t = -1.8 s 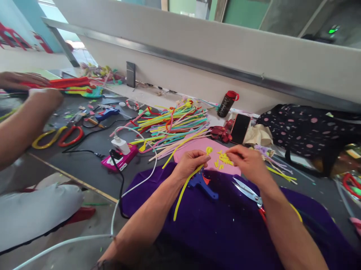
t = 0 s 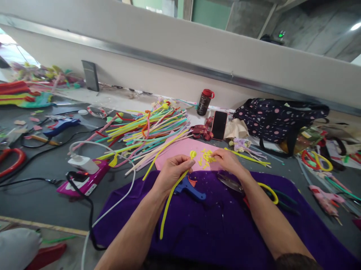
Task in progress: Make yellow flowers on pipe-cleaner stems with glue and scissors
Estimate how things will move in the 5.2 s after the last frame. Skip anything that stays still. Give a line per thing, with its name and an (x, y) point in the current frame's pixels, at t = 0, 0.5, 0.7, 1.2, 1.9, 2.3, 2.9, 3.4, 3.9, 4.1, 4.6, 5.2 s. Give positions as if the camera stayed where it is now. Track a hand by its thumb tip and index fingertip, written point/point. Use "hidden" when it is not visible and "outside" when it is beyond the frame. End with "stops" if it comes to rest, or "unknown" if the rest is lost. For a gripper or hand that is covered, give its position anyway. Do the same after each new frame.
yellow pipe-cleaner stem with flower head: (171, 192) (173, 193) (172, 193) (172, 194) (173, 194) (172, 195) (177, 195) (179, 198) (176, 197) (178, 196) (177, 192) (179, 192)
right hand: (217, 156)/(212, 156) (219, 151)/(213, 149) (218, 154)/(216, 155) (219, 153)/(217, 154) (219, 152)/(218, 154) (220, 152)/(216, 151) (212, 157)/(211, 154) (201, 162)/(201, 162) (207, 157)/(200, 162) (202, 162)/(198, 164) (202, 163)/(201, 166) (199, 167)/(199, 170)

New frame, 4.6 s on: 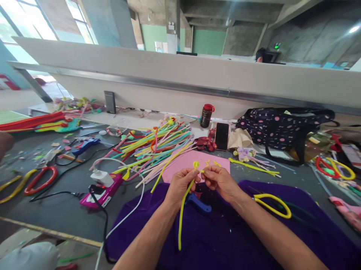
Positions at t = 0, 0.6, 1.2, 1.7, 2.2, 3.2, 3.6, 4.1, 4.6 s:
left hand: (197, 171)/(198, 177) (199, 174)/(199, 177) (201, 174)/(202, 179) (200, 174)/(202, 179) (201, 175)/(200, 180) (204, 178)/(203, 183) (202, 177)/(202, 182) (201, 175)/(200, 181) (197, 175)/(198, 177)

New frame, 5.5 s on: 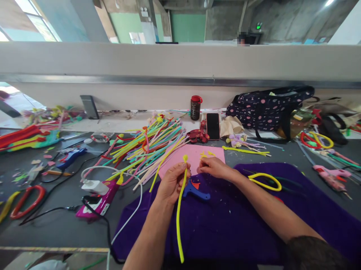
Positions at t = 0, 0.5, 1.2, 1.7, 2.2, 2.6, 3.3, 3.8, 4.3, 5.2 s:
yellow pipe-cleaner stem with flower head: (179, 202) (178, 205) (179, 204) (184, 210) (183, 208) (184, 207) (180, 203) (176, 204) (175, 201) (186, 204)
blue hot glue gun: (192, 190) (192, 190) (192, 190) (192, 190) (192, 190) (192, 190) (192, 190) (185, 194) (209, 166) (189, 192)
left hand: (187, 166)/(189, 167) (186, 166)/(189, 167) (185, 165)/(187, 166) (189, 170)/(193, 172) (194, 173)/(193, 178) (197, 174)/(194, 178) (190, 168)/(188, 174) (184, 167)/(183, 172) (180, 164)/(180, 170) (187, 168)/(188, 172)
right hand: (203, 168)/(203, 168) (201, 164)/(200, 165) (200, 162)/(198, 162) (201, 175)/(201, 177) (201, 166)/(199, 169) (200, 169)/(199, 171) (206, 173)/(207, 177) (198, 200)/(199, 189) (225, 167)/(212, 166) (224, 185)/(208, 182)

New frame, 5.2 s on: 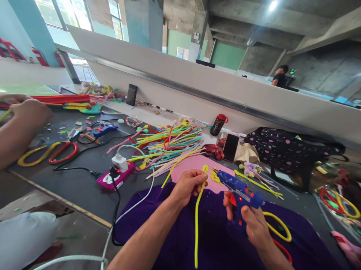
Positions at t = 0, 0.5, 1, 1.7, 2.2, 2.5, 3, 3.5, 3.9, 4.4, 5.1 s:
yellow pipe-cleaner stem with flower head: (197, 210) (195, 208) (196, 206) (196, 206) (196, 206) (196, 206) (196, 207) (188, 195) (188, 196) (192, 200) (190, 209)
blue hot glue gun: (240, 192) (229, 187) (229, 187) (225, 188) (225, 188) (226, 189) (227, 188) (223, 195) (200, 201) (200, 208) (200, 208)
left hand: (207, 176)/(205, 180) (204, 172)/(202, 178) (204, 172)/(202, 177) (204, 172)/(201, 177) (205, 172)/(202, 176) (204, 172)/(202, 177) (205, 173)/(202, 177) (195, 165)/(194, 170) (197, 165)/(194, 169) (201, 169)/(200, 173) (205, 174)/(204, 180)
right hand: (245, 205)/(225, 196) (231, 199)/(226, 213) (228, 201)/(220, 197) (225, 202)/(217, 198) (224, 201)/(218, 196) (225, 202)/(218, 198) (226, 201)/(219, 197) (220, 210)/(220, 201) (206, 217)/(205, 202) (210, 180)/(207, 180) (214, 177)/(214, 175)

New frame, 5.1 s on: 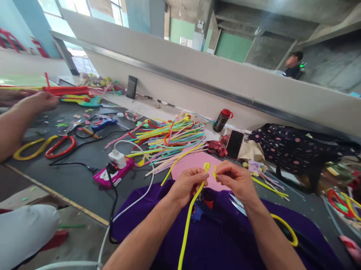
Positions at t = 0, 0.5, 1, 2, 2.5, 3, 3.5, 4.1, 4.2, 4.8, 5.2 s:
yellow pipe-cleaner stem with flower head: (190, 211) (180, 208) (178, 208) (178, 207) (178, 207) (179, 207) (174, 202) (174, 201) (174, 201) (181, 203) (190, 206)
small yellow pipe-cleaner petal: (214, 173) (219, 176) (217, 184) (217, 183) (216, 183) (216, 181) hidden hidden hidden hidden hidden
left hand: (207, 173)/(206, 179) (211, 180)/(209, 184) (214, 190)/(211, 191) (214, 188)/(211, 191) (214, 188)/(211, 191) (213, 186)/(210, 189) (210, 182)/(211, 187) (209, 182)/(210, 187) (209, 181)/(210, 186) (205, 176)/(206, 181) (207, 178)/(203, 179)
right hand: (217, 177)/(216, 175) (224, 176)/(222, 175) (221, 184)/(218, 185) (222, 182)/(217, 185) (221, 181)/(217, 184) (222, 181)/(215, 182) (224, 183)/(218, 171) (221, 185)/(214, 174) (220, 185)/(214, 175) (226, 169)/(228, 170) (213, 180)/(215, 180)

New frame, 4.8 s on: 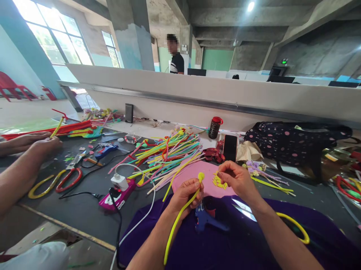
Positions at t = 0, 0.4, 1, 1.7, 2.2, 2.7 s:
yellow pipe-cleaner stem with flower head: (180, 214) (189, 216) (202, 210) (192, 215) (193, 216) (202, 211)
right hand: (218, 174)/(221, 175) (207, 186)/(209, 186) (204, 186)/(206, 188) (211, 182)/(216, 181) (210, 180)/(206, 179) (209, 178)/(210, 188)

